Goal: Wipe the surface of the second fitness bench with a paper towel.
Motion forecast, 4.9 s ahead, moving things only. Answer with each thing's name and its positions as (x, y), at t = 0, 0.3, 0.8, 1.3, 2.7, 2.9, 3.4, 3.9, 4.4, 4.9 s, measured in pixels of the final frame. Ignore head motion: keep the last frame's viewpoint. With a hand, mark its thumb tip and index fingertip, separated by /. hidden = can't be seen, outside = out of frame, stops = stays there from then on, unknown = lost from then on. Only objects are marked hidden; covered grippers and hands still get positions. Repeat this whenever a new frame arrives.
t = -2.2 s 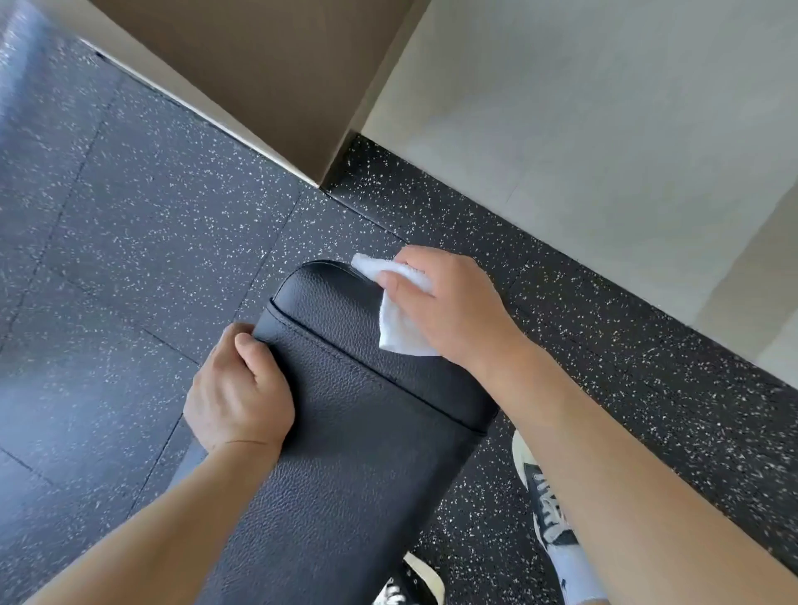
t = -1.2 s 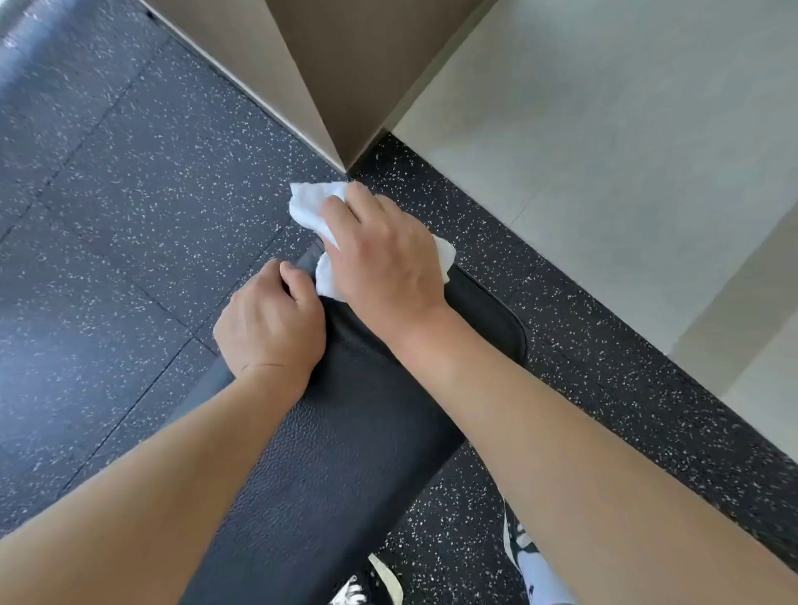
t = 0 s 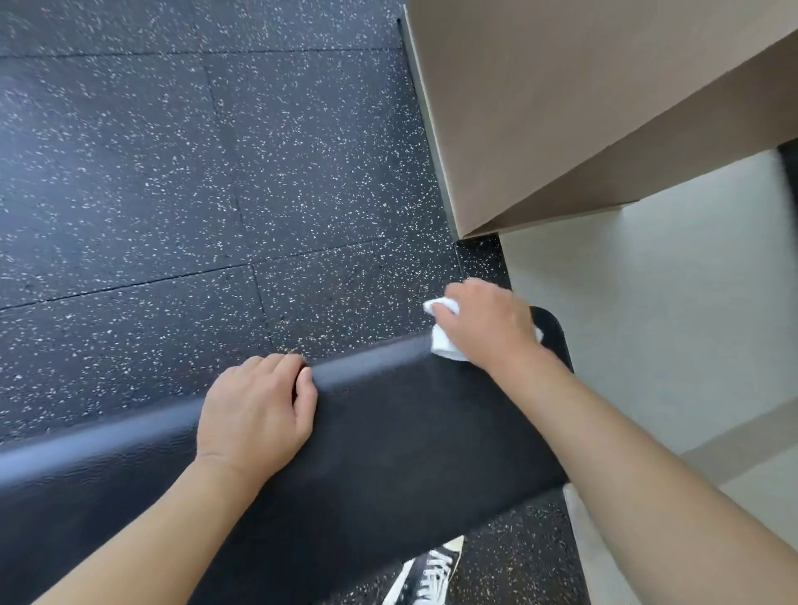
white paper towel: (454, 328) (437, 334) (493, 319) (346, 367) (337, 367) (119, 430) (178, 400) outside outside (319, 444)
left hand: (302, 375)/(290, 389) (300, 375)/(290, 387) (301, 373)/(295, 371) (301, 370)/(295, 369) outside outside/(1, 457) outside outside outside (241, 441)/(243, 383)
right hand: (436, 301)/(451, 312) (423, 303)/(435, 314) (477, 292)/(486, 303) (325, 333)/(333, 340) (318, 336)/(337, 354) (88, 395)/(117, 405) (157, 367)/(186, 385) outside outside (318, 424)/(339, 441)

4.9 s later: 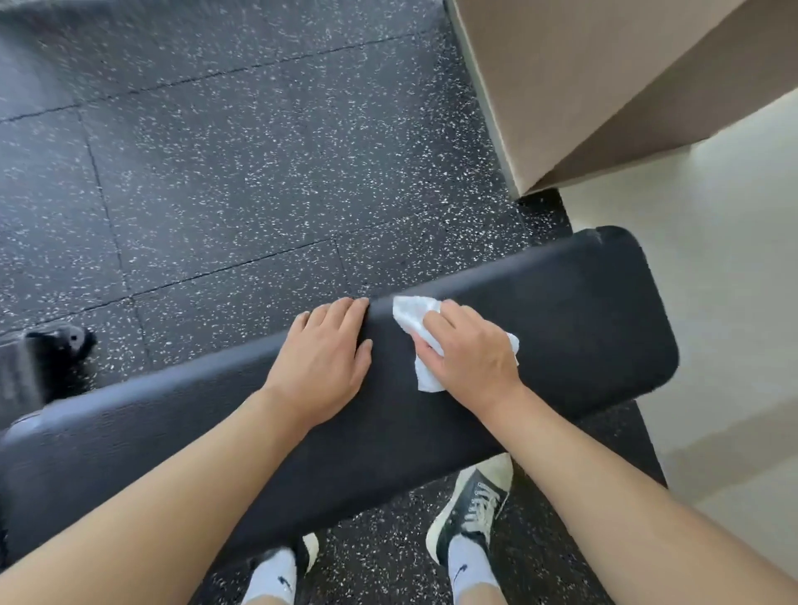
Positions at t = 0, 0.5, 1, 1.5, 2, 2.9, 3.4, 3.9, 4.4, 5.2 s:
white paper towel: (429, 339) (677, 345) (639, 406) (678, 364) (548, 427) (544, 437) (632, 392) (504, 456) (505, 444) (417, 480)
left hand: (368, 338)/(361, 298) (597, 327)/(615, 289) (597, 328)/(625, 285) (594, 327)/(624, 285) (601, 332)/(625, 290) (508, 364)/(544, 332) (507, 365)/(545, 333) (509, 366)/(550, 338) (481, 367)/(515, 344) (260, 482)/(307, 447)
right hand: (426, 322)/(444, 336) (685, 334)/(690, 343) (657, 400)/(646, 419) (684, 369)/(677, 378) (555, 431)/(551, 437) (555, 442)/(544, 448) (657, 402)/(640, 405) (519, 460)/(513, 463) (524, 455)/(516, 462) (437, 494)/(427, 500)

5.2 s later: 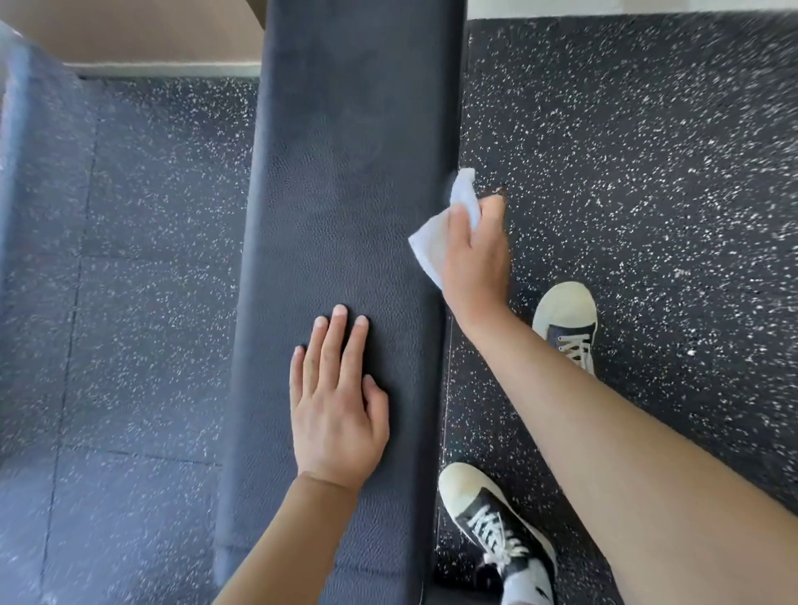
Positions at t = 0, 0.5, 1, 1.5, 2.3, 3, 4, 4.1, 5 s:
white paper towel: (444, 228) (434, 402) (430, 480) (428, 432) (372, 306) (325, 262) (270, 177) (290, 118) (311, 73)
left hand: (365, 378)/(354, 320) (364, 381)/(353, 320) (356, 422)/(342, 367) (347, 578)/(320, 518) (348, 576)/(320, 520) (351, 577)/(321, 519) (297, 389)/(277, 354) (302, 336)/(279, 300) (307, 137)/(276, 112)
right hand: (465, 210)/(469, 226) (452, 381)/(455, 395) (448, 458)/(451, 475) (444, 416)/(449, 422) (375, 306)/(376, 280) (343, 266)/(314, 253) (259, 170)/(260, 155) (282, 108)/(275, 98) (318, 72)/(309, 58)

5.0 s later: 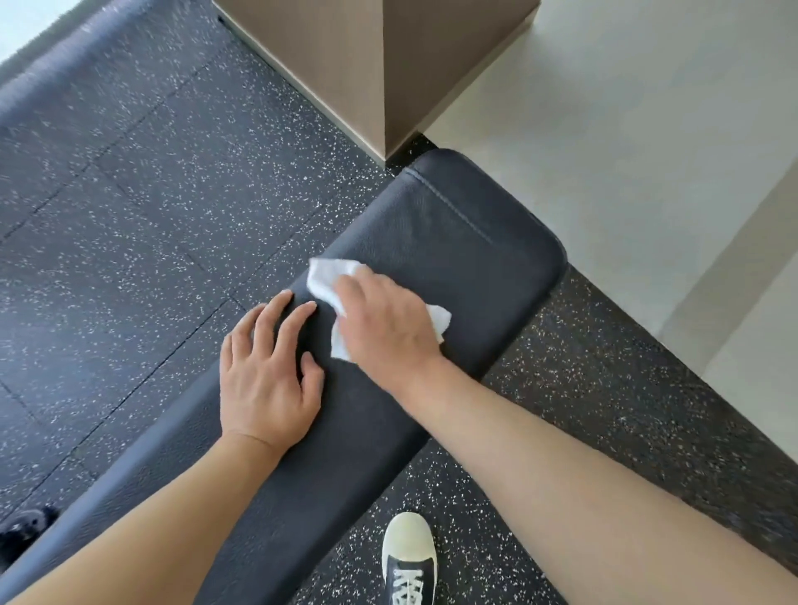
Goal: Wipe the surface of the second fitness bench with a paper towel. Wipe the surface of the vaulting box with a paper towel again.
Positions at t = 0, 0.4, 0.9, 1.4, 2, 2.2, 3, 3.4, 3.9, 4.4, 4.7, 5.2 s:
white paper towel: (349, 307) (424, 198) (365, 379) (333, 396) outside outside hidden hidden hidden hidden hidden hidden
left hand: (305, 355)/(300, 307) (305, 355)/(298, 309) (306, 358)/(300, 312) (228, 523)/(244, 464) outside outside unknown
right hand: (356, 309)/(357, 296) (431, 186)/(439, 168) (373, 378)/(369, 370) (338, 409)/(336, 387) outside outside unknown

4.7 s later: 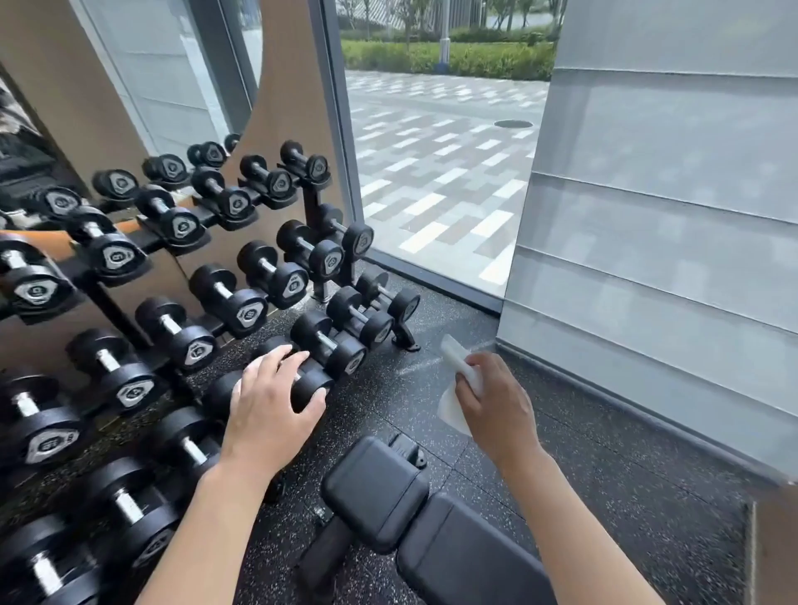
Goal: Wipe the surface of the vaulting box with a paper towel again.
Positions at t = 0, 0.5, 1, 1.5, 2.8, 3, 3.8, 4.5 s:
white paper towel: (459, 384) (193, 496) outside outside hidden hidden hidden outside
left hand: (322, 390)/(306, 355) outside outside outside unknown
right hand: (459, 377)/(466, 368) (190, 483)/(197, 464) outside outside unknown

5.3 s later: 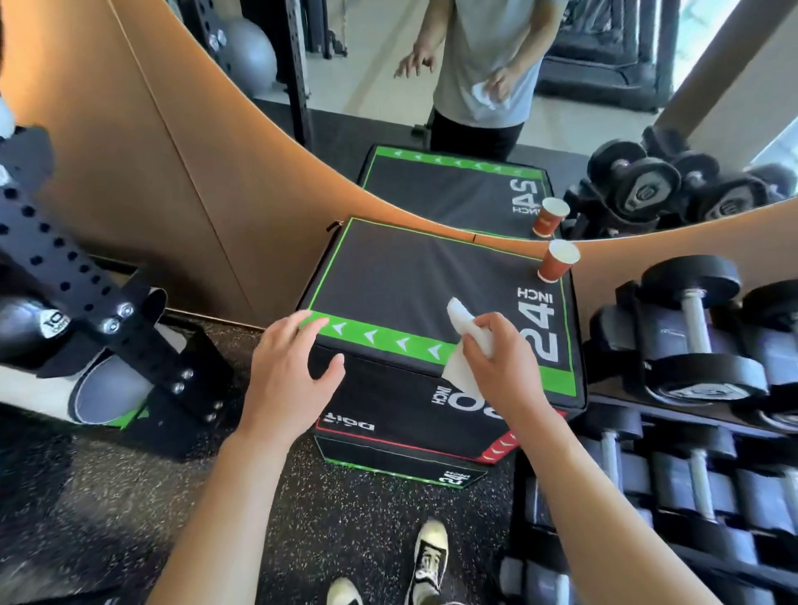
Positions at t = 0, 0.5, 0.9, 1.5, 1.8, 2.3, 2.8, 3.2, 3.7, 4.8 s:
white paper towel: (466, 348) (470, 304) (449, 300) (452, 310) (456, 317) (455, 318) (453, 321) (449, 320) (453, 321) (386, 274)
left hand: (336, 356)/(324, 322) (394, 308)/(386, 281) (413, 302)/(406, 281) (437, 318)/(433, 307) (445, 321)/(433, 316) (446, 322)/(436, 320) (426, 317)/(420, 318) (415, 319)/(408, 319) (444, 328)/(453, 306) (369, 277)/(376, 257)
right hand: (469, 337)/(476, 331) (473, 297)/(476, 292) (446, 301)/(453, 294) (457, 308)/(465, 301) (473, 313)/(479, 310) (470, 317)/(476, 319) (486, 313)/(486, 313) (486, 303)/(484, 301) (468, 335)/(475, 321) (399, 293)/(402, 273)

